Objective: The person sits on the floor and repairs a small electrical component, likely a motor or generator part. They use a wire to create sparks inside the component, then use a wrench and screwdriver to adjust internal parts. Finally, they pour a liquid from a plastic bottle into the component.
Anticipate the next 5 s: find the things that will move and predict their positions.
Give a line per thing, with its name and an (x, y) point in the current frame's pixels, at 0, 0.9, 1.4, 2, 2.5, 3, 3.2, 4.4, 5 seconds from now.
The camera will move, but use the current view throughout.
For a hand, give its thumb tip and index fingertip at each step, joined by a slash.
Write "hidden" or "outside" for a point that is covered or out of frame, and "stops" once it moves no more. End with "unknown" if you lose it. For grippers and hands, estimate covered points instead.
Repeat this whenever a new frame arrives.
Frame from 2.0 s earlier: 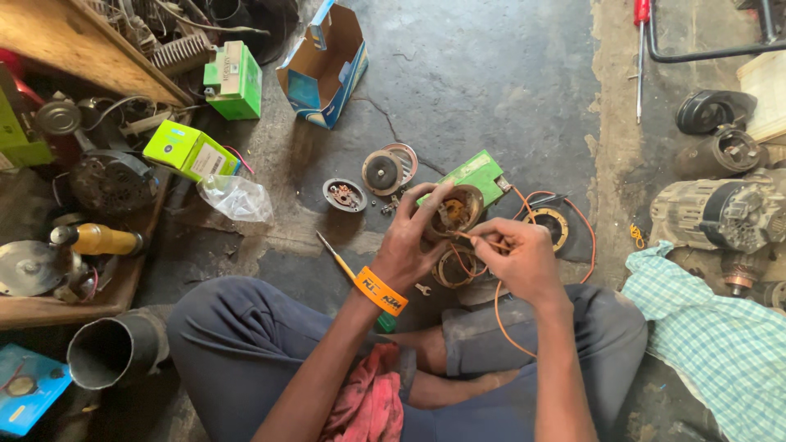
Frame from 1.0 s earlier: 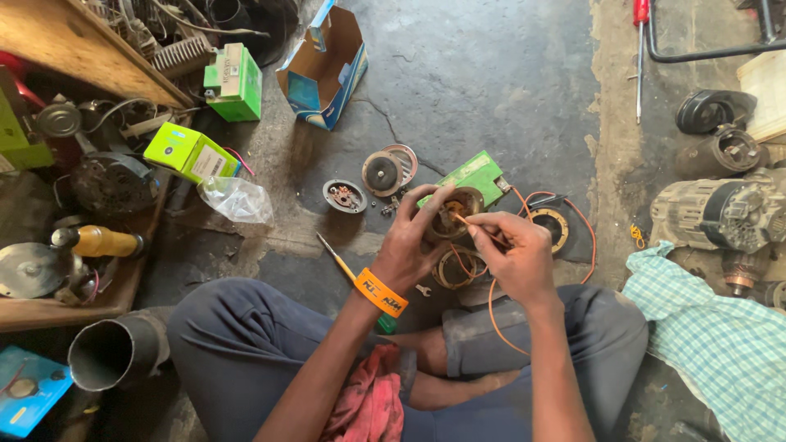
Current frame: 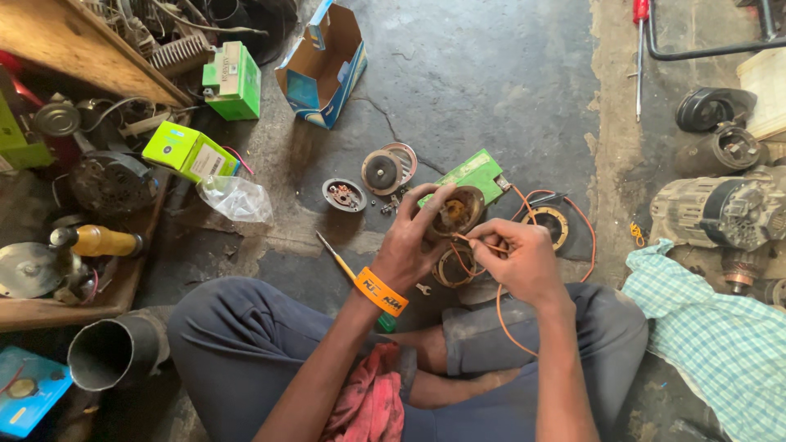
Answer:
round rusty metal horn housing: (456, 211) (457, 207) (453, 213) (398, 178) (374, 168) (369, 176) (371, 187) (405, 197) (428, 213)
long orange wire: (499, 301) (497, 299) (507, 293) (517, 278) (526, 277) (548, 268) (547, 271) (541, 267) (535, 268)
left hand: (451, 242)/(451, 184) (451, 243)/(449, 183) (451, 247)/(446, 186) (411, 207)/(372, 159) (381, 196)/(356, 154) (355, 189)/(355, 164) (329, 183)/(378, 176) (424, 231)/(393, 170) (446, 242)/(411, 178)
right hand: (473, 242)/(472, 236) (478, 233)/(480, 230) (499, 219)/(498, 215) (538, 203)/(540, 195) (546, 203)/(545, 195) (606, 197)/(601, 190) (599, 195)/(594, 189) (575, 193)/(570, 185) (566, 194)/(562, 186)

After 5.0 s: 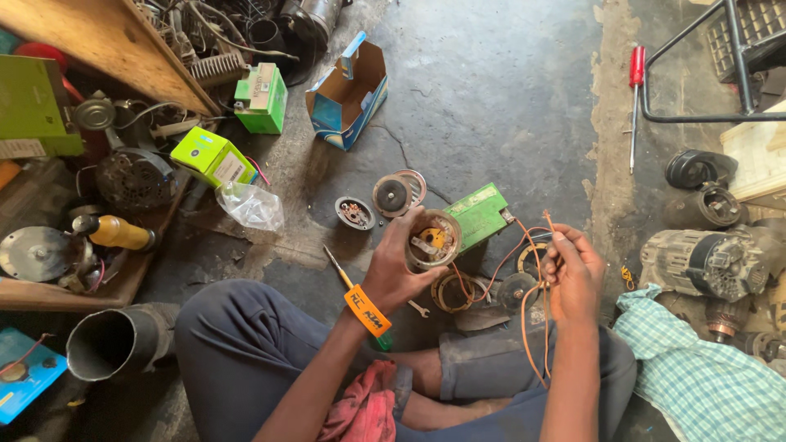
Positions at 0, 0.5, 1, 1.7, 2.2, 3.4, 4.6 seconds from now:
round rusty metal horn housing: (431, 239) (432, 230) (442, 236) (446, 239) (449, 240) (447, 242) (366, 195)
long orange wire: (524, 303) (513, 311) (511, 313) (496, 319) (496, 319) (493, 328) (482, 324)
left hand: (445, 269)/(420, 205) (444, 261)/(417, 200) (446, 270)/(435, 205) (448, 274)/(441, 208) (447, 274)/(443, 209) (447, 276)/(444, 211) (385, 221)/(342, 168)
right hand: (558, 237)/(554, 228) (540, 240)/(536, 232) (522, 247)/(518, 237) (488, 251)/(490, 244) (491, 250)/(493, 241) (486, 254)/(485, 246) (545, 266)/(556, 249)

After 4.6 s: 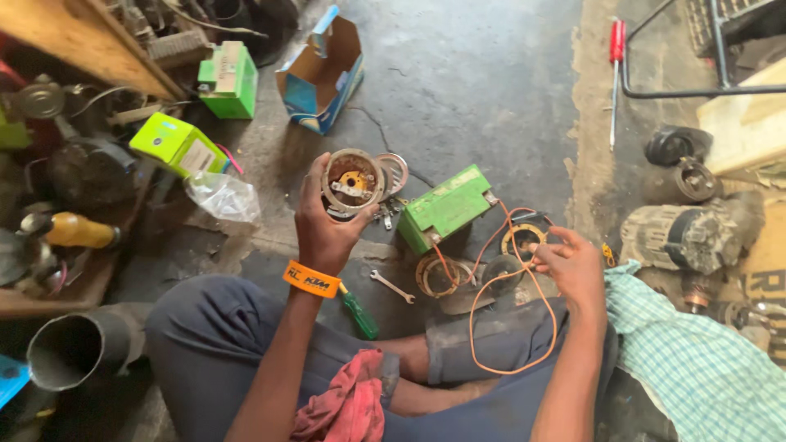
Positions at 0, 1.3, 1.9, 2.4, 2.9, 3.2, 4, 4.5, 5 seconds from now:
round rusty metal horn housing: (352, 182) (370, 201) (371, 216) (366, 221) (368, 223) (363, 221) (378, 236) (388, 240) (387, 243)
long orange wire: (474, 307) (541, 235) stops
small silver wrench: (392, 286) (392, 286) (377, 298) (366, 297) (383, 294) (395, 292) (404, 278) (393, 287) (398, 281)
left hand: (373, 208)/(327, 154) (372, 209)/(367, 180) (341, 194)/(374, 194) (338, 197)/(369, 197) (338, 200)/(369, 200) (333, 201)/(359, 187) (349, 214)/(383, 210) (364, 221)/(385, 209) (363, 220)/(389, 213)
right hand: (536, 248)/(546, 230) (479, 251)/(472, 247) (387, 309)/(394, 302) (366, 310)/(374, 289) (364, 303)/(365, 289) (403, 288)/(409, 285) (416, 284)/(406, 285) (403, 287)/(395, 286) (403, 286)/(397, 288)

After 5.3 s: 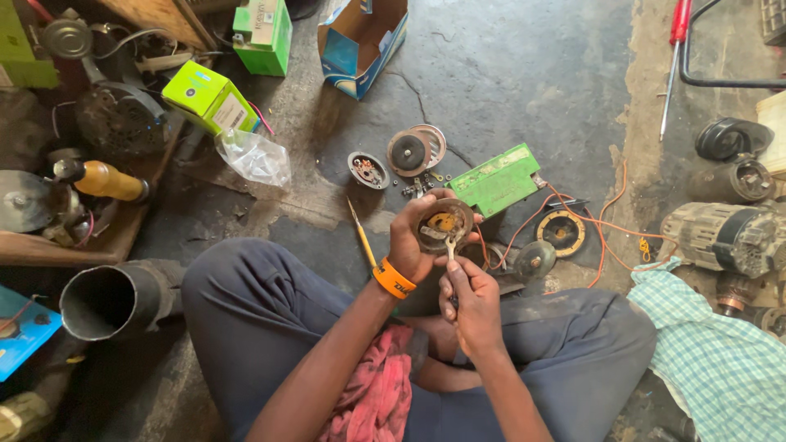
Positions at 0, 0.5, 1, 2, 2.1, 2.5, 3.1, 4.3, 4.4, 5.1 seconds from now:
round rusty metal horn housing: (443, 225) (439, 228) (435, 229) (443, 237) (444, 235) (446, 239) (445, 237) (455, 240) stops
small silver wrench: (452, 262) (445, 261) (436, 264) (448, 278) (446, 271) (450, 263) (455, 284) (458, 276) (452, 268) (446, 268)
left hand: (426, 198)/(452, 203) (433, 198)/(450, 204) (434, 197)/(453, 212) (470, 233)/(464, 232) (467, 235)/(463, 238) (454, 217)/(460, 227) (449, 208)/(458, 216) (461, 218)/(463, 224) (463, 217)/(462, 226) (463, 221)/(455, 225)
right hand: (452, 265)/(437, 263) (442, 269)/(431, 271) (437, 275)/(427, 274) (452, 271)/(451, 279) (453, 271)/(448, 275) (456, 269)/(454, 258) (455, 270)/(443, 282) (455, 267)/(454, 271) (455, 261)/(451, 277) (453, 270)/(452, 260)

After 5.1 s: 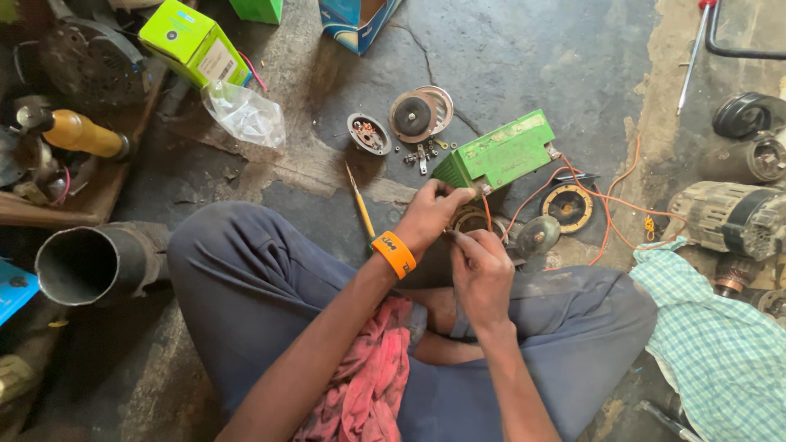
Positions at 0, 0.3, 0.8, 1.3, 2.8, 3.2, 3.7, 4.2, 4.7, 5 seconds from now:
round rusty metal horn housing: (457, 212) (457, 212) (472, 206) (462, 207) (466, 204) (466, 201) (463, 202) (459, 203) (413, 166) (415, 166)
small silver wrench: (454, 239) (468, 232) (491, 235) (487, 229) (486, 228) (483, 225) (486, 228) (484, 226) (436, 235) (440, 230)
left hand: (468, 191)/(459, 194) (454, 189)/(458, 188) (467, 193)/(474, 189) (463, 186)/(468, 191) (463, 183)/(466, 188) (463, 184)/(467, 188) (461, 183)/(464, 188) (457, 180)/(460, 187) (395, 131)/(416, 136) (392, 133)/(412, 134)
right hand: (456, 242)/(456, 231) (457, 233)/(445, 243) (466, 233)/(467, 229) (465, 232)/(466, 232) (464, 229)/(460, 224) (460, 229)/(459, 222) (461, 231)/(461, 225) (457, 228)/(458, 228) (429, 245)/(435, 240) (433, 235)/(446, 232)

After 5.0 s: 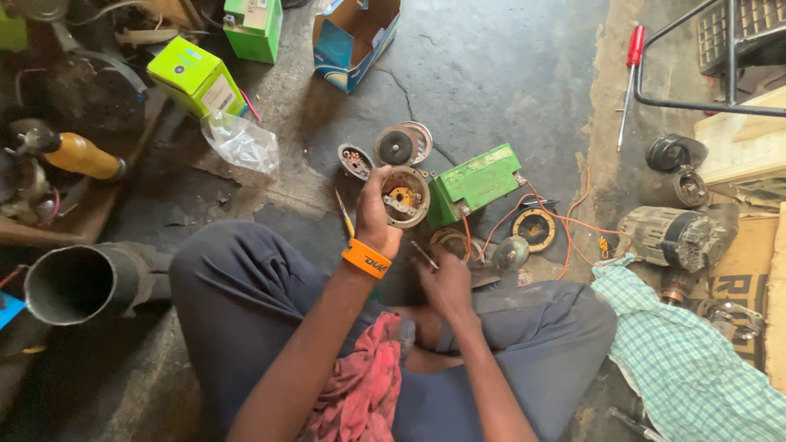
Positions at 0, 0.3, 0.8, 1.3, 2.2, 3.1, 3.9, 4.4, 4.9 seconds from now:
round rusty metal horn housing: (403, 196) (404, 187) (401, 177) (422, 202) (430, 204) (441, 195) (443, 196) (446, 202) (449, 203)
small silver wrench: (425, 255) (411, 271) (415, 264) stops
yellow screwdriver with green handle: (349, 223) (349, 223) (346, 230) (442, 242) (501, 205) (485, 293) (488, 297) (491, 299) (513, 300)
left hand: (382, 167)/(400, 169) (389, 168)/(402, 165) (386, 158)/(397, 145) (402, 174)/(419, 173) (432, 190)/(446, 194) (457, 219)/(463, 190) (461, 221)/(465, 185) stops
right hand: (418, 261)/(429, 258) (418, 279)/(422, 267) (354, 273)/(366, 256) (451, 237)/(438, 231) (513, 245)/(497, 225) (512, 339)/(478, 317) (520, 355)/(482, 332) (510, 352)/(489, 320) (550, 339)/(539, 315)

